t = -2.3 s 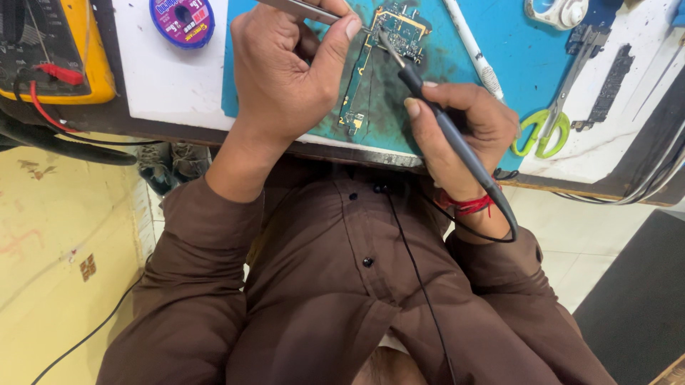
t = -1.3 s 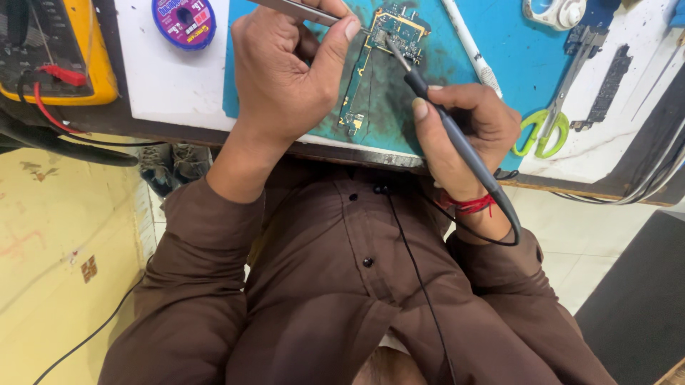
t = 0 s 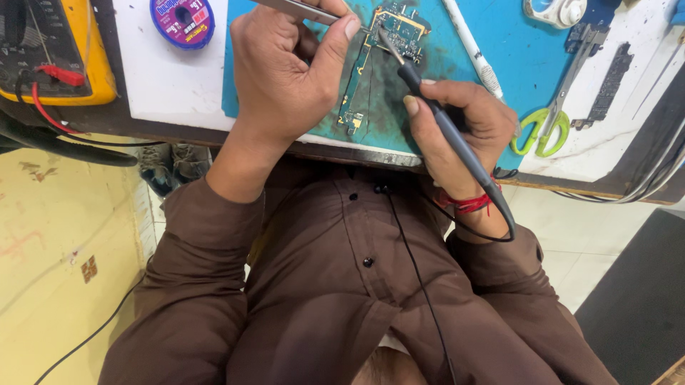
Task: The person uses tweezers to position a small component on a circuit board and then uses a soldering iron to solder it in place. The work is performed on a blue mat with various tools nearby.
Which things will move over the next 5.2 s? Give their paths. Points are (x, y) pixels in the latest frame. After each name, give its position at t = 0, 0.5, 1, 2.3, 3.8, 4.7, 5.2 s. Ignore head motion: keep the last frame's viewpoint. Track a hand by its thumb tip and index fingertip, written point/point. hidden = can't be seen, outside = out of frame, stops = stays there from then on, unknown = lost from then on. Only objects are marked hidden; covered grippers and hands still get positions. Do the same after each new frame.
grey soldering iron: (441, 115) (440, 123) (444, 121) (446, 123) (443, 139) stops
metal tweezers: (305, 11) (303, 11) (303, 148) hidden (257, 65) (285, 46) (293, 47)
green L-shaped circuit board: (394, 36) (394, 36) (394, 36) (398, 40) (376, 54) stops
left hand: (350, 14)/(345, 18) (346, 16)/(341, 19) (358, 154)/(339, 142) (358, 98)/(374, 28) (281, 71)/(274, 28) (334, 43)/(329, 38) (341, 44)/(334, 36)
right hand: (414, 100)/(428, 87) (413, 103)/(426, 92) (418, 100)/(432, 89) (420, 99)/(434, 92) (412, 116)/(422, 107) (415, 121)/(427, 114) (414, 124)/(427, 117)

